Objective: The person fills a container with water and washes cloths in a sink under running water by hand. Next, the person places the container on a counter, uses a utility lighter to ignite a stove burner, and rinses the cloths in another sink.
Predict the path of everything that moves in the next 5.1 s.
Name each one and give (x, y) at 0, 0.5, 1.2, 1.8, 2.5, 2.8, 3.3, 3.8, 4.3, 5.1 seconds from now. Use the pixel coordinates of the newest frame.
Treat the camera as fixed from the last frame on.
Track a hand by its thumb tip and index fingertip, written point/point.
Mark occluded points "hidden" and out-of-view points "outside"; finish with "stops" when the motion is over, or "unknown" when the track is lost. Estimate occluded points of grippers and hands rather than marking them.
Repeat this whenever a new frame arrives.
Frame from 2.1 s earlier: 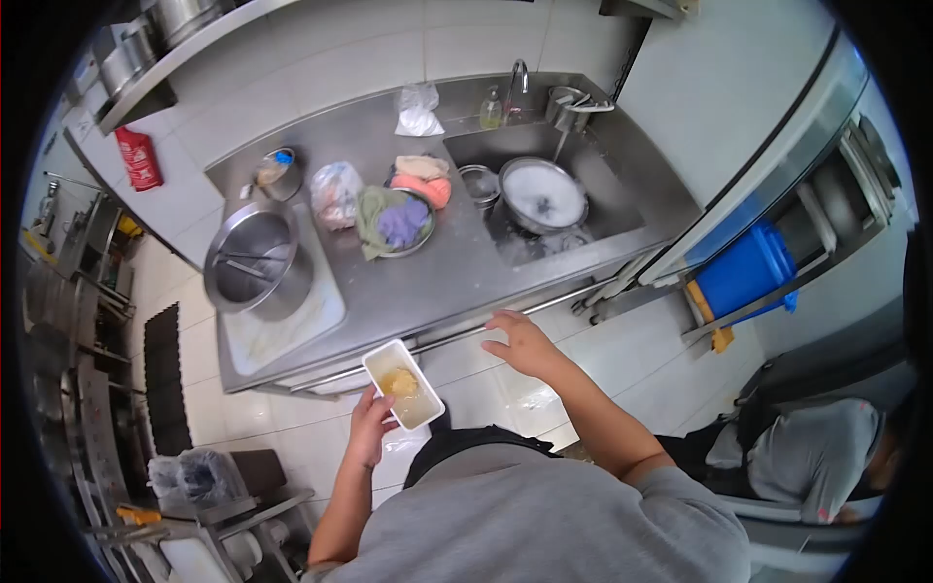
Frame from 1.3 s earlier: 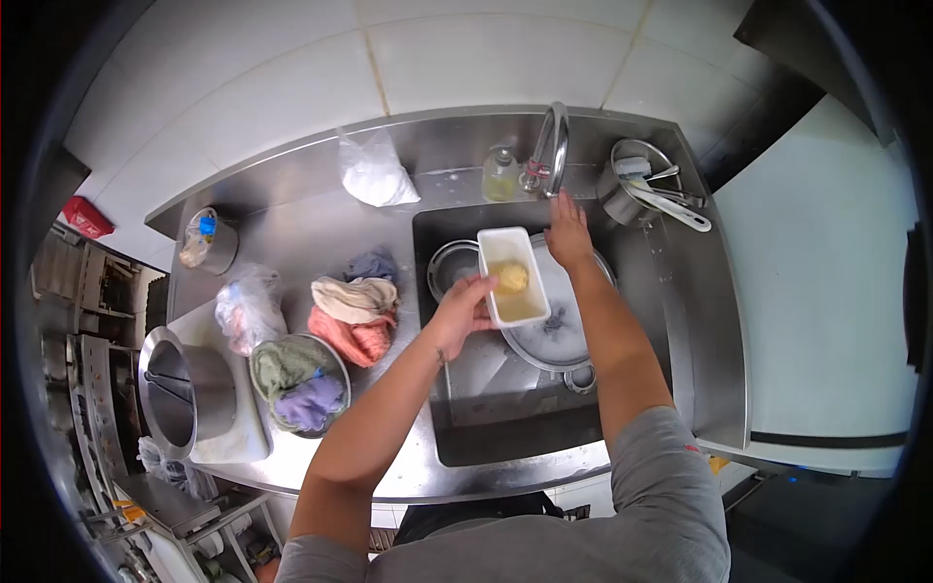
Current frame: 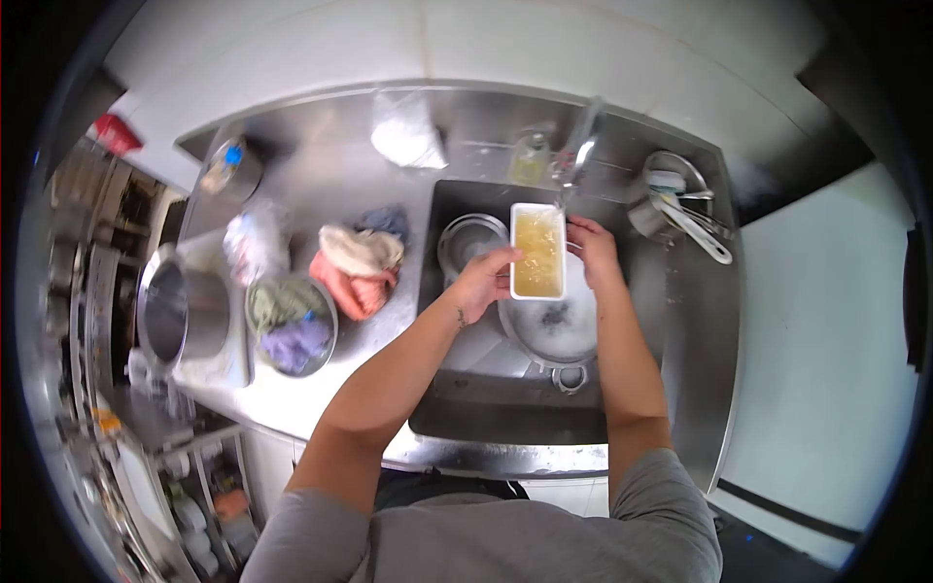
white rectangular plastic container: (538, 252) (387, 415) (283, 431) (281, 385) (262, 405) (252, 408) stops
mint green and pink cloths: hidden hidden hidden hidden (331, 257) (533, 241) (536, 240) (526, 237) (545, 243) (538, 229)
left hand: (518, 251)/(528, 253) (346, 434)/(345, 412) (239, 459)/(248, 448) (233, 418)/(233, 406) (208, 415)/(203, 396) (398, 301)/(416, 281) (526, 233)/(545, 238) (529, 238)/(527, 241) (549, 238)/(561, 240) (538, 228)/(553, 236)
right hand: (572, 226)/(570, 218) (348, 313)/(340, 286) (310, 381)/(320, 364) (319, 335)/(325, 324) (353, 222)/(360, 212) (572, 211)/(556, 202) (535, 233)/(532, 230) (531, 235)/(529, 235) (547, 225)/(536, 225) (545, 215)/(535, 211)

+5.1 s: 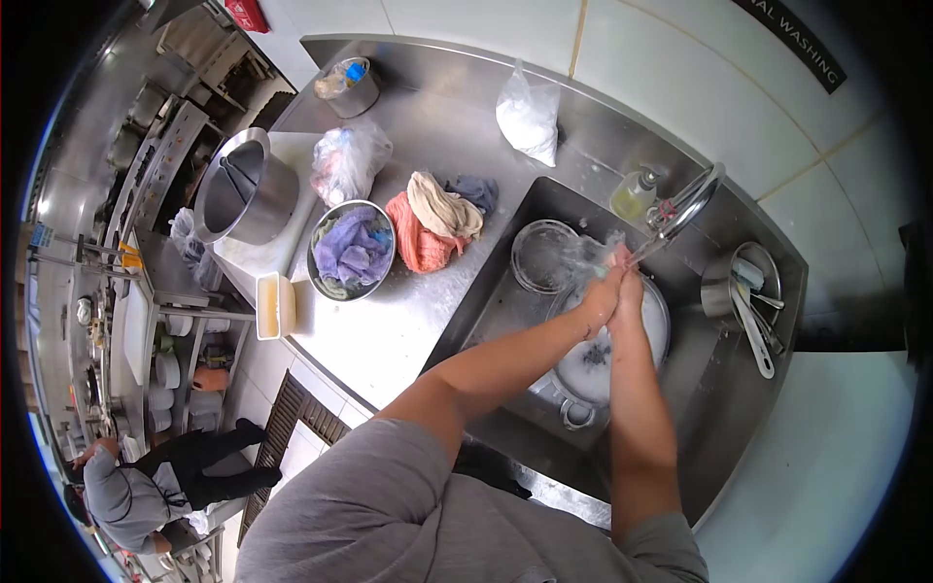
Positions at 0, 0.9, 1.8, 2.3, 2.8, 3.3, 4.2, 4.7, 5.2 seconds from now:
mint green and pink cloths: (617, 262) (591, 273) (616, 257) (606, 251) (607, 281) (626, 250) (603, 270) (609, 276) (611, 281)
left hand: (618, 262)/(627, 275) (642, 289)/(643, 289) (606, 234)/(625, 247) (614, 245)/(613, 240) (608, 243)/(611, 255) (631, 256)/(619, 232) (589, 248)/(600, 255) (606, 262)/(612, 260) (612, 268)/(619, 271)
right hand: (629, 252)/(620, 245) (576, 267)/(578, 271) (599, 247)/(612, 252) (619, 249)/(612, 243) (628, 260)/(631, 262) (626, 255)/(619, 245) (620, 251)/(625, 249) (617, 253)/(616, 248) (615, 247)/(616, 243)

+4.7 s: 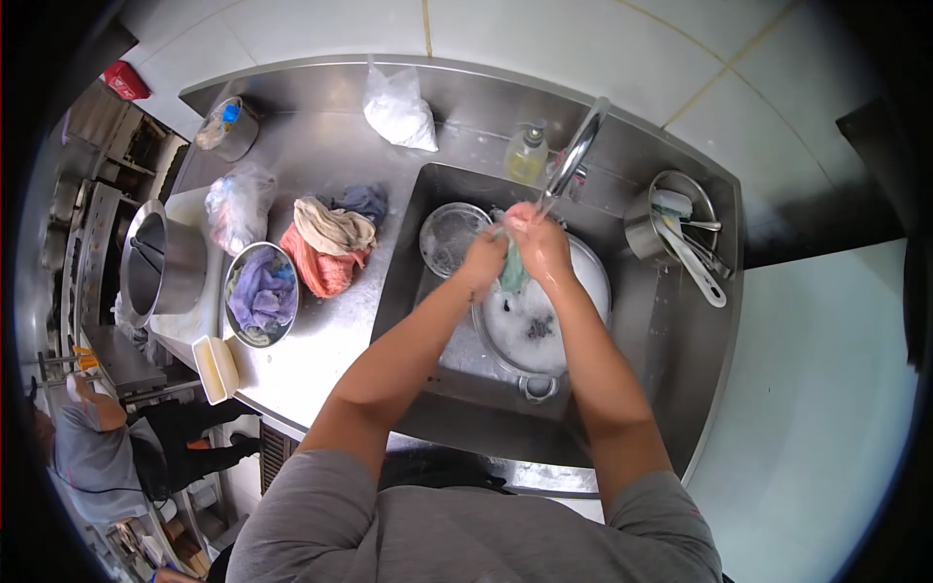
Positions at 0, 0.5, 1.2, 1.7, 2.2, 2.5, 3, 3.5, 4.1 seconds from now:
mint green and pink cloths: (515, 248) (517, 252) (522, 239) (501, 237) (508, 241) (484, 234) (498, 232) (508, 240) (509, 231)
left hand: (508, 233)/(516, 229) (517, 238)/(525, 239) (524, 220)/(539, 216) (500, 232)/(502, 222) (504, 226)/(516, 231) (490, 214)/(510, 220) (482, 238)/(474, 218) (526, 235)/(523, 201) (504, 225)/(509, 211)
right hand: (514, 222)/(513, 217) (511, 217)/(511, 212) (519, 207)/(521, 201) (516, 221)/(518, 215) (507, 206)/(516, 219) (469, 228)/(488, 229) (508, 210)/(526, 219) (515, 201)/(515, 203) (531, 217)/(536, 189)

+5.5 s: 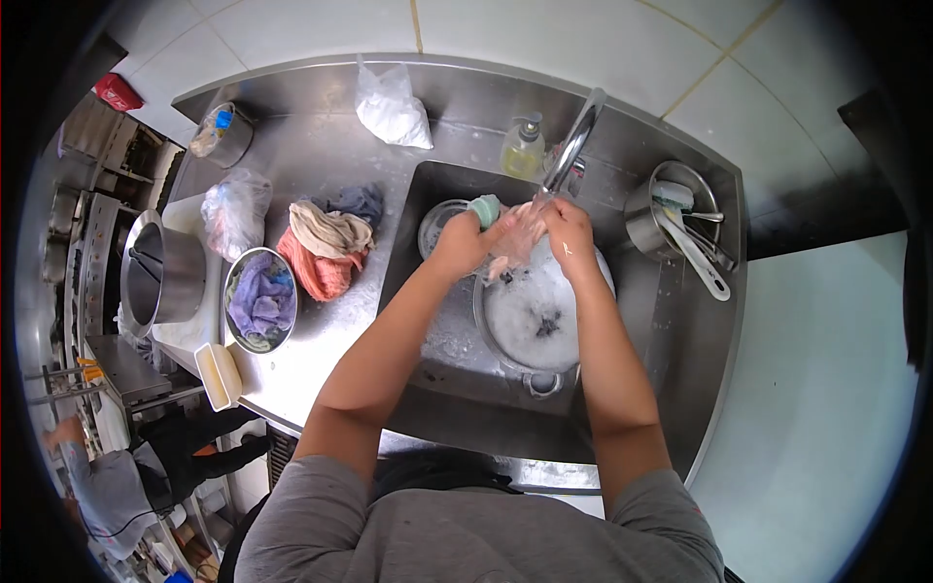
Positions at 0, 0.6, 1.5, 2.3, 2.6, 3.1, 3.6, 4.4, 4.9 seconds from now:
mint green and pink cloths: (500, 229) (488, 236) (513, 228) (518, 217) (516, 221) (514, 210) (514, 211) (517, 242) (513, 212)
left hand: (508, 221)/(498, 218) (493, 216)/(505, 211) (520, 217)/(524, 224) (510, 200)/(521, 200) (507, 205)/(529, 213) (510, 203)/(528, 208) (521, 224)/(523, 217) (524, 227)/(535, 231) (517, 248)/(516, 227)
right hand: (541, 205)/(540, 206) (479, 220)/(492, 209) (529, 224)/(528, 226) (511, 215)/(516, 216) (519, 222)/(513, 225) (520, 207)/(508, 205) (522, 212)/(521, 200) (521, 210)/(515, 198) (506, 210)/(510, 189)

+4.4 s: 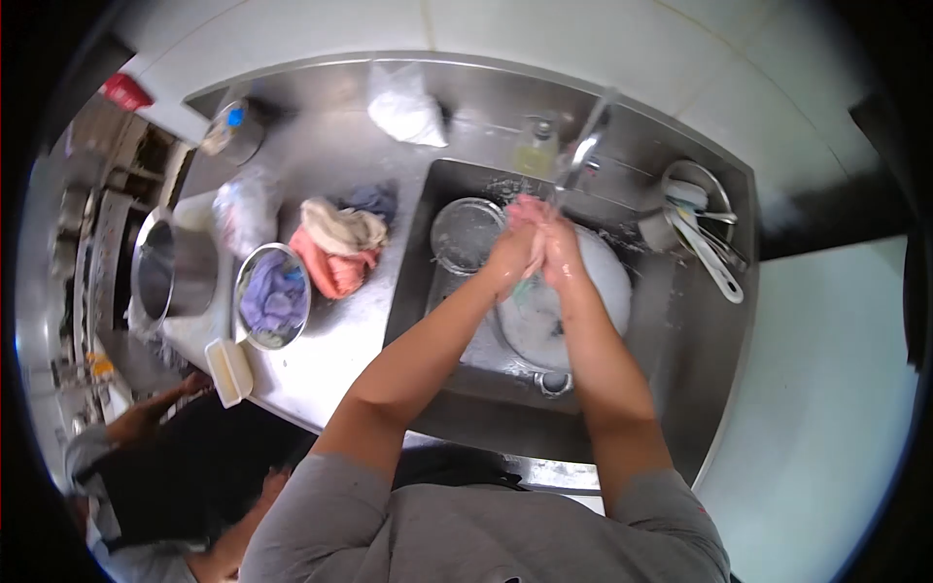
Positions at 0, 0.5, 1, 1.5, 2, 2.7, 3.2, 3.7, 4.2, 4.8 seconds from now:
white rectangular plastic container: (229, 372) (229, 372) (229, 372) (229, 372) (229, 372) (225, 380) (235, 515) outside outside outside
mint green and pink cloths: (531, 240) (527, 211) (532, 226) (518, 249) (380, 419) (341, 563) outside outside outside outside
left hand: (538, 225)/(549, 230) (531, 247)/(530, 225) (535, 264)/(539, 250) (550, 260)/(553, 257) (386, 439)/(388, 438) (358, 564)/(339, 560) outside outside outside outside
right hand: (535, 209)/(529, 196) (520, 208)/(524, 188) (536, 192)/(533, 188) (509, 218)/(517, 228) (396, 338)/(419, 325) (233, 382)/(237, 384) (242, 527)/(249, 526) outside outside outside

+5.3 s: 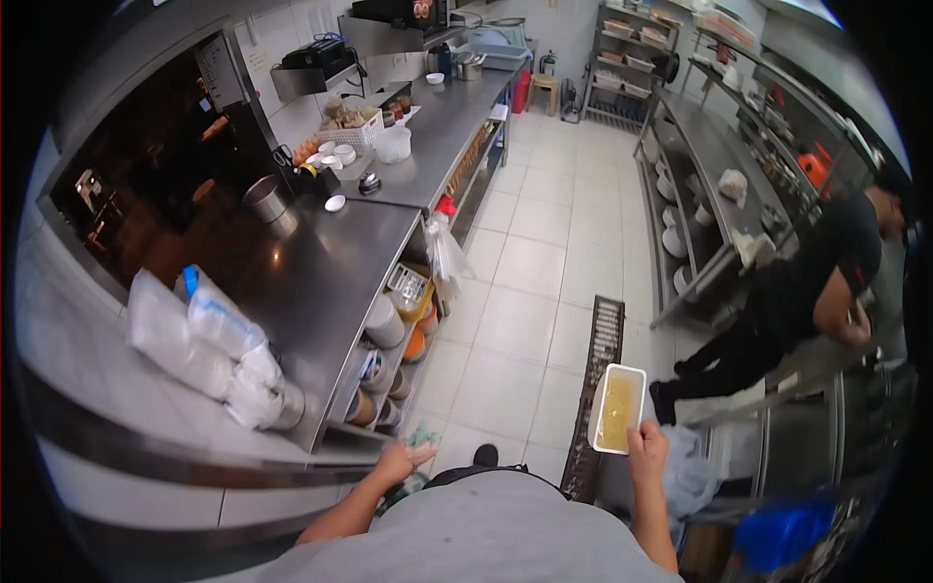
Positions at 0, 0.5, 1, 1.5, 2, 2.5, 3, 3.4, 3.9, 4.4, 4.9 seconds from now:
white rectangular plastic container: (618, 410) (537, 154) (448, 79) (398, 80) (388, 94) (397, 75) hidden hidden hidden hidden hidden
mint green and pink cloths: (421, 447) (441, 215) (431, 130) (431, 125) (437, 128) (461, 189) (559, 289) (574, 360) (615, 502) outside outside
left hand: (426, 452)/(420, 448) (448, 219)/(435, 220) (428, 134)/(423, 133) (437, 123)/(432, 127) (444, 127)/(439, 128) (474, 185)/(467, 188) (569, 281)/(571, 290) (575, 344)/(576, 355) (612, 439)/(614, 436) outside outside
right hand: (635, 429)/(642, 441) (560, 177)/(567, 184) (461, 86)/(465, 91) (414, 80)/(417, 81) (416, 88)/(418, 88) (429, 96)/(427, 98) (465, 182)/(460, 186) (458, 254)/(457, 254) (413, 503)/(410, 502) (433, 478)/(429, 476) outside

